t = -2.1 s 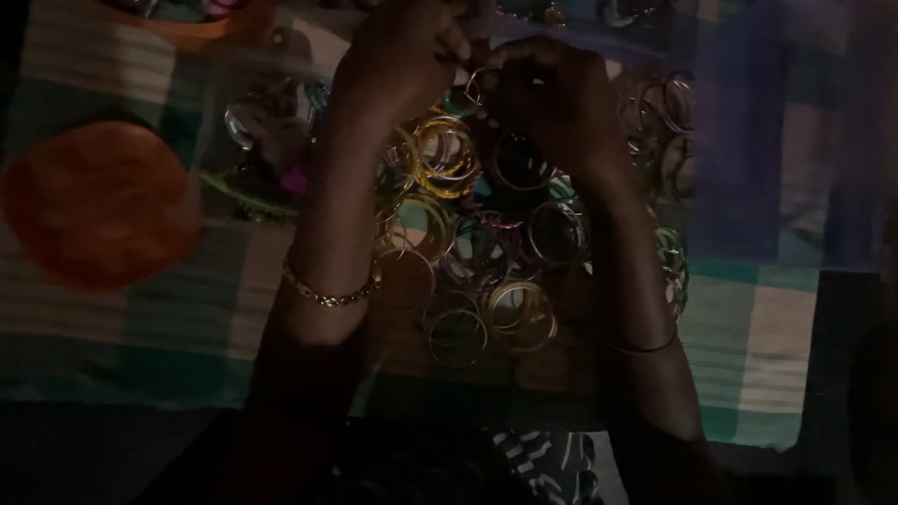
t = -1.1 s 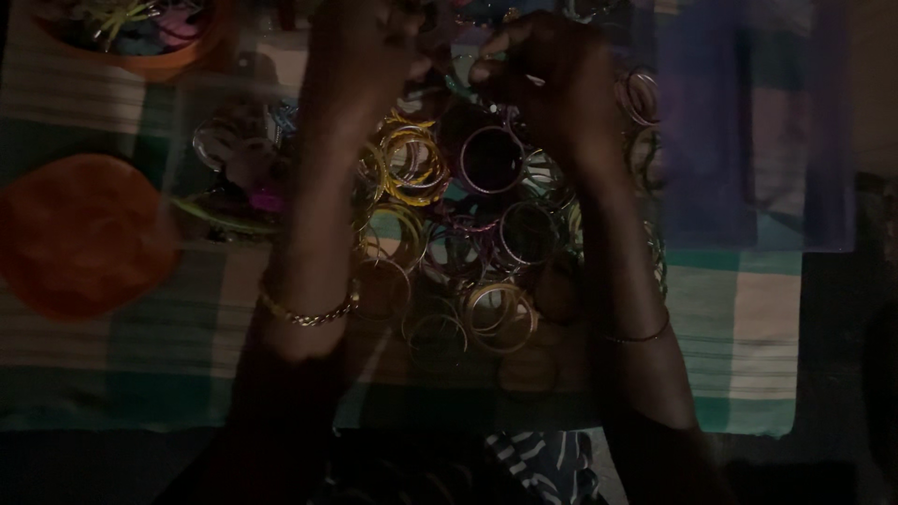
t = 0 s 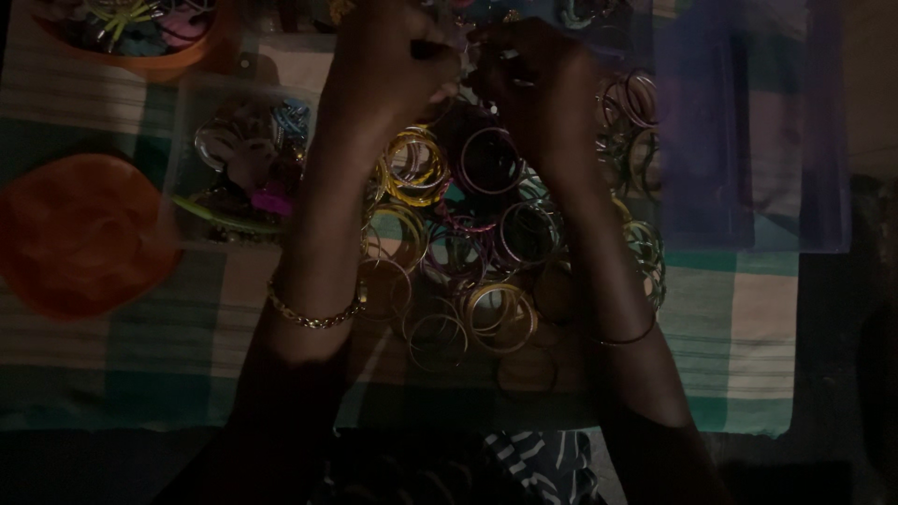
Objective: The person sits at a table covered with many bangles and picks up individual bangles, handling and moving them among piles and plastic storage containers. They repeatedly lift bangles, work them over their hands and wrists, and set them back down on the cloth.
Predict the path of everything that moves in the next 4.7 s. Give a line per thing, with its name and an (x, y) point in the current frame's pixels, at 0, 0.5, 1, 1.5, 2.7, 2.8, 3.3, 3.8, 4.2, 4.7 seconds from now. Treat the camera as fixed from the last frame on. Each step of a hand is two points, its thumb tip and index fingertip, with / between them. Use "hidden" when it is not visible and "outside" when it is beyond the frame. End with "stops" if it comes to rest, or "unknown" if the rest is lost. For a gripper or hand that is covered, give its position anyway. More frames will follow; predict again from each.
green beaded hoop earrings: (467, 59) (334, 45) (132, 20) (8, 60) (96, 48) (97, 46) (159, 9) (155, 17) (157, 17) outside
left hand: (453, 54)/(450, 47) (339, 38)/(320, 14) (167, 19)/outside outside (48, 2)/(64, 5) (35, 2)/outside (87, 1)/outside (121, 7)/outside (142, 18)/outside outside
right hand: (483, 58)/(480, 38) (338, 40)/(326, 10) (101, 21)/outside outside/(3, 40) (134, 46)/(139, 9) (146, 44)/(154, 12) (200, 7)/outside (153, 12)/outside (138, 8)/outside outside

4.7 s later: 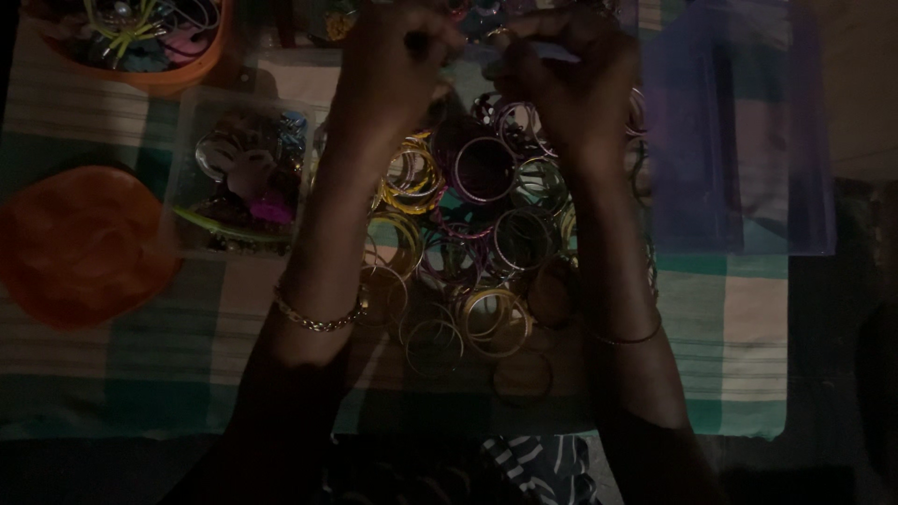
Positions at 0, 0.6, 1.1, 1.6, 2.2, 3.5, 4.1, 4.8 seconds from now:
green beaded hoop earrings: (484, 38) (511, 5) (526, 5) outside outside outside outside outside
left hand: (448, 40)/(449, 38) (488, 21)/(484, 11) (502, 20)/(494, 6) (515, 7)/outside outside outside outside outside
right hand: (512, 45)/(514, 35) (503, 50)/outside (516, 32)/outside (559, 18)/outside (552, 27)/outside (540, 28)/outside (554, 2)/outside outside

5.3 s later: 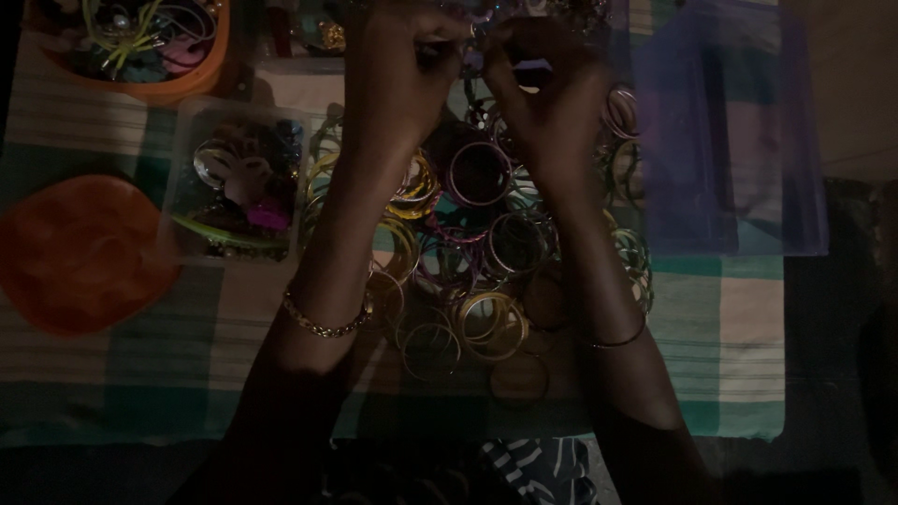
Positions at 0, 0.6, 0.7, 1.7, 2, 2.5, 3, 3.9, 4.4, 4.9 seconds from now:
green beaded hoop earrings: (477, 35) (479, 34) (488, 30) (498, 9) (490, 13) (505, 5) outside hidden hidden hidden
left hand: (460, 44)/(459, 31) (473, 32)/(464, 16) (481, 30)/(475, 12) (484, 14)/(483, 3) outside (484, 5)/outside (480, 5)/outside outside outside outside
right hand: (490, 51)/(497, 37) (498, 48)/(502, 31) (506, 43)/(514, 25) (522, 22)/(515, 4) (497, 36)/(514, 7) (533, 15)/outside (562, 20)/(571, 15) outside/(564, 4) unknown

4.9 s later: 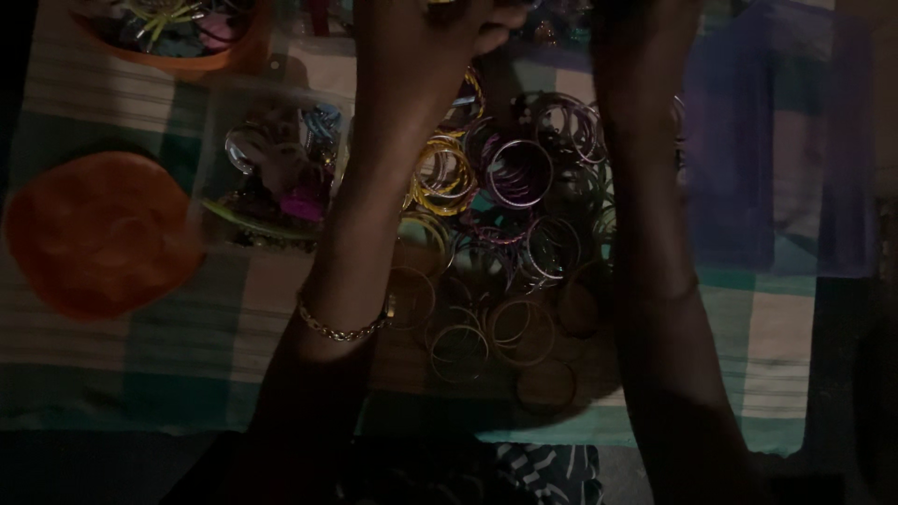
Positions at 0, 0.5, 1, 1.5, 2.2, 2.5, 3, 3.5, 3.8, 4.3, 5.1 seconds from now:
pale pink hoop earring: hidden hidden hidden (444, 86) (464, 76) (466, 75) (460, 57) (461, 61) (455, 67) (455, 73) (481, 78)
pale pink hoop earring: hidden hidden hidden hidden hidden hidden hidden hidden hidden (476, 137) (555, 63)
left hand: outside (428, 44)/(425, 34) (418, 44)/(412, 31) (446, 61)/(448, 64) (464, 46)/(451, 33) (456, 38)/(438, 24) (451, 22)/(439, 11) (451, 22)/(433, 10) (451, 28)/(429, 23) (450, 48)/(438, 18) (467, 45)/(461, 27)
right hand: outside (418, 123)/(415, 107) (442, 102)/(436, 77) (465, 85)/(465, 68) (502, 77)/(499, 71) (501, 76)/(499, 66) (429, 169)/(424, 160) (423, 169)/(400, 145) (423, 175)/(413, 158) (508, 129)/(482, 104) (566, 94)/(563, 28)

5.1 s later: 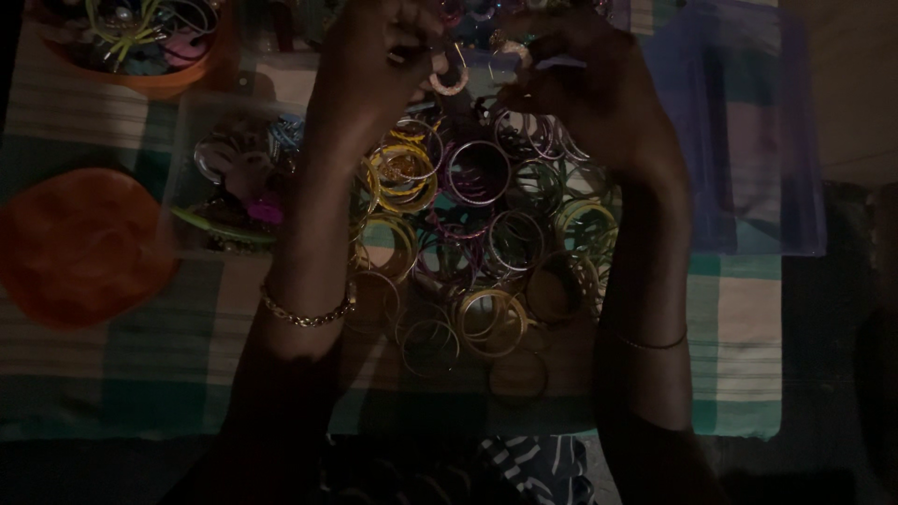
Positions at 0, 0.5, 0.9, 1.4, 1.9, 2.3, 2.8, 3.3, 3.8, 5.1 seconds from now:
pale pink hoop earring: (449, 77) (488, 78) (495, 75) (487, 50) (482, 40) (488, 43) (487, 43) (488, 35) (470, 24) (465, 23)
pale pink hoop earring: (511, 58) (510, 39) (513, 40) (511, 32) (500, 39) (504, 40) (505, 32) (504, 34) (509, 6) (485, 15)
left hand: (433, 47)/(427, 31) (493, 81)/(489, 63) (499, 67)/(495, 59) (486, 38)/(479, 24) (477, 33)/(477, 26) (484, 40)/(481, 33) (489, 37)/(483, 34) (484, 29)/(480, 18) (461, 22)/outside (447, 11)/outside
right hand: (524, 86)/(515, 26) (532, 34)/(526, 18) (545, 26)/(542, 13) (525, 28)/(526, 5) (516, 20)/outside (522, 21)/(511, 2) (528, 16)/(516, 5) (518, 15)/outside (507, 22)/outside (495, 25)/(494, 1)

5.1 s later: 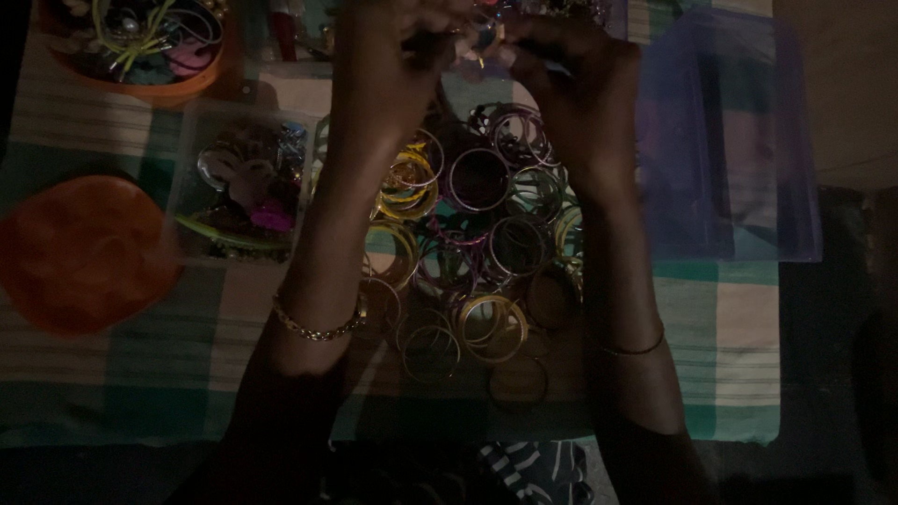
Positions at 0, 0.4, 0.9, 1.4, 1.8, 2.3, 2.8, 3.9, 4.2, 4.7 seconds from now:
pale pink hoop earring: (471, 48) (472, 39) (473, 57) (477, 67) (484, 74) (492, 54) (491, 44) (497, 39) (491, 50) hidden
pale pink hoop earring: (491, 42) (486, 41) (484, 46) (488, 44) (495, 52) (511, 24) (498, 20) (505, 17) (497, 33) hidden
left hand: (454, 36)/(459, 13) (463, 24)/(456, 9) (469, 25)/(459, 2) (472, 28)/(469, 13) (483, 32)/(482, 26) (484, 58)/(491, 39) (478, 47)/(479, 17) (495, 42)/(500, 25) (490, 46)/(491, 18) (450, 8)/outside
right hand: (501, 52)/(500, 28) (493, 53)/(503, 38) (497, 56)/(499, 44) (505, 48)/(505, 35) (504, 47)/(507, 34) (531, 21)/outside (537, 17)/(536, 13) (514, 38)/(525, 9) (516, 41)/(522, 13) (639, 23)/(635, 6)

